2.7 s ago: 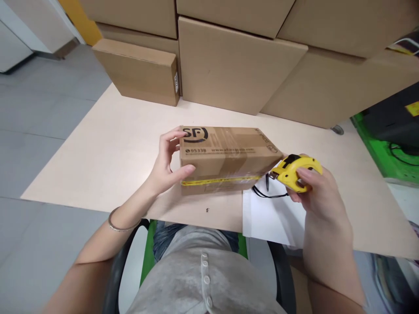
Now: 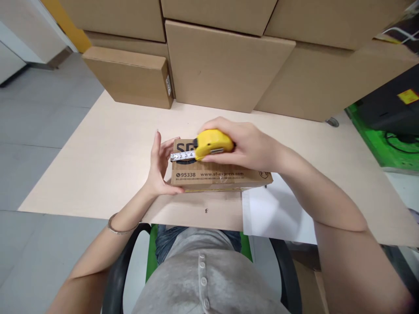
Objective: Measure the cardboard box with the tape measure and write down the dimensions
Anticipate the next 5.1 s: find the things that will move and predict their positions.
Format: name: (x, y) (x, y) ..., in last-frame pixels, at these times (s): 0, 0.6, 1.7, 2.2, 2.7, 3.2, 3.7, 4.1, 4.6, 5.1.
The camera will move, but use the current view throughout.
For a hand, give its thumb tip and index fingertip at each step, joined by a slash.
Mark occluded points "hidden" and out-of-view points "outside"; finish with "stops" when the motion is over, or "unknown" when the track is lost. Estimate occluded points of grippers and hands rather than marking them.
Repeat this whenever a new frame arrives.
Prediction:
small cardboard box with yellow tape: (221, 171) (216, 167) (221, 180) (221, 176) (220, 175) (192, 172) (196, 175) (200, 176) stops
yellow tape measure: (213, 144) (246, 125) (215, 128) (268, 134) (266, 131) (239, 138) (219, 154) (206, 155) stops
black pen: (265, 165) (265, 165) (265, 165) (265, 165) (265, 165) (265, 165) (265, 165) (265, 165) (263, 159) (301, 173)
left hand: (183, 199)/(157, 134) (193, 223)/(205, 177) (205, 153)/(208, 124) (204, 156)/(214, 137) (202, 154)/(210, 126) (174, 149)/(179, 124) (168, 153)/(182, 156) (179, 160)/(185, 156) (177, 161)/(182, 155) (176, 161)/(181, 154)
right hand: (204, 161)/(195, 139) (235, 126)/(241, 118) (204, 140)/(202, 123) (254, 144)/(257, 128) (250, 140)/(255, 124) (232, 131)/(234, 129) (208, 151)/(213, 145) (202, 146)/(206, 136) (260, 161)/(268, 157) (289, 158)/(290, 173)

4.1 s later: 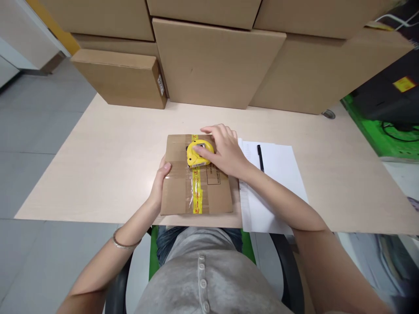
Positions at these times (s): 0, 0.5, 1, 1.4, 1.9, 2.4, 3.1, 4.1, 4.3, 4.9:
black pen: (260, 159) (259, 155) (297, 167) (280, 172) (281, 180) (279, 180) (280, 179) (278, 180) stops
right hand: (195, 144)/(200, 134) (256, 157)/(265, 153) (284, 152)/(286, 168) (248, 180)/(259, 182) (244, 182)/(258, 186) (245, 181)/(258, 185) (246, 182)/(260, 185) (247, 184)/(261, 186) stops

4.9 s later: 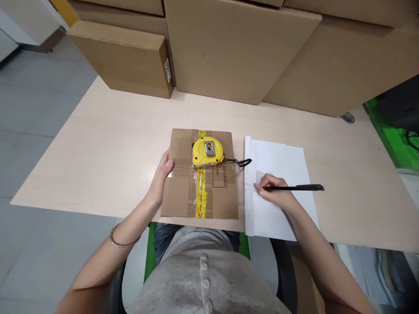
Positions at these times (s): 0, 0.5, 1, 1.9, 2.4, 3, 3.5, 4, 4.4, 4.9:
small cardboard box with yellow tape: (200, 174) (200, 174) (202, 173) (203, 173) (194, 166) (212, 166) (212, 173) stops
yellow tape measure: (208, 152) (208, 152) (208, 152) (219, 153) (246, 122) (286, 180) (176, 137) (176, 147) (198, 143) (274, 144)
black pen: (290, 188) (275, 165) (268, 165) stops
left hand: (172, 157)/(182, 151) (172, 157)/(181, 148) (172, 157)/(181, 147) (172, 156)/(181, 149) (166, 197)/(148, 176) (181, 157)/(176, 135) (179, 157)/(181, 140) (178, 161)/(179, 146) (178, 162)/(176, 135) (177, 159)/(186, 154)
right hand: (253, 187)/(266, 189) (260, 175)/(270, 187) (265, 160)/(271, 170) (208, 172)/(212, 152) (237, 120)/(239, 113) (275, 178)/(283, 175) (167, 152)/(166, 130) (171, 159)/(163, 142) (190, 157)/(184, 138) (262, 155)/(264, 137)

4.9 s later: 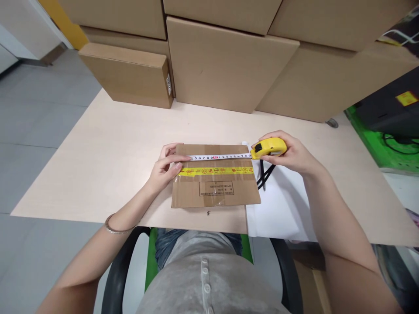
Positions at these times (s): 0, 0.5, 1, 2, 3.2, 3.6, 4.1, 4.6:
small cardboard box with yellow tape: (215, 175) (215, 176) (216, 176) (216, 175) (231, 193) (234, 183) stops
yellow tape measure: (269, 148) (268, 152) (268, 149) (282, 136) (182, 168) (282, 172) (311, 169) (303, 169)
left hand: (181, 164)/(189, 160) (181, 164)/(189, 160) (181, 165)/(188, 161) (182, 164)/(187, 150) (190, 214)/(189, 167) (190, 216)/(193, 174) (189, 215)/(193, 175) (189, 215)/(191, 172)
right hand: (259, 159)/(259, 143) (258, 161)/(258, 146) (259, 159)/(256, 145) (270, 130)/(272, 138) (178, 177)/(158, 159) (266, 183)/(263, 162) (293, 177)/(300, 159) (285, 183)/(292, 152)

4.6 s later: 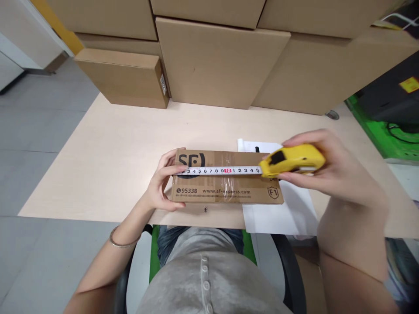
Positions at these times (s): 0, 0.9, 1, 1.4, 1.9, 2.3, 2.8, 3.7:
small cardboard box with yellow tape: (227, 177) (206, 176) (209, 183) (223, 189) (223, 189) (223, 192) (222, 190) (201, 187)
yellow tape measure: (293, 161) (261, 138) (253, 131) (231, 126) (233, 127) (215, 143) (270, 142) (238, 134)
left hand: (183, 211)/(183, 169) (209, 238)/(181, 185) (212, 257)/(195, 194) (191, 196)/(199, 160) (205, 166)/(200, 128) (203, 167)/(197, 132) (202, 163)/(212, 154) (180, 160)/(177, 133)
right hand: (276, 175)/(280, 144) (244, 145)/(258, 133) (240, 137)/(254, 127) (217, 136)/(228, 122) (213, 141)/(217, 111) (205, 156)/(193, 137) (255, 153)/(255, 131) (224, 146)/(228, 117)

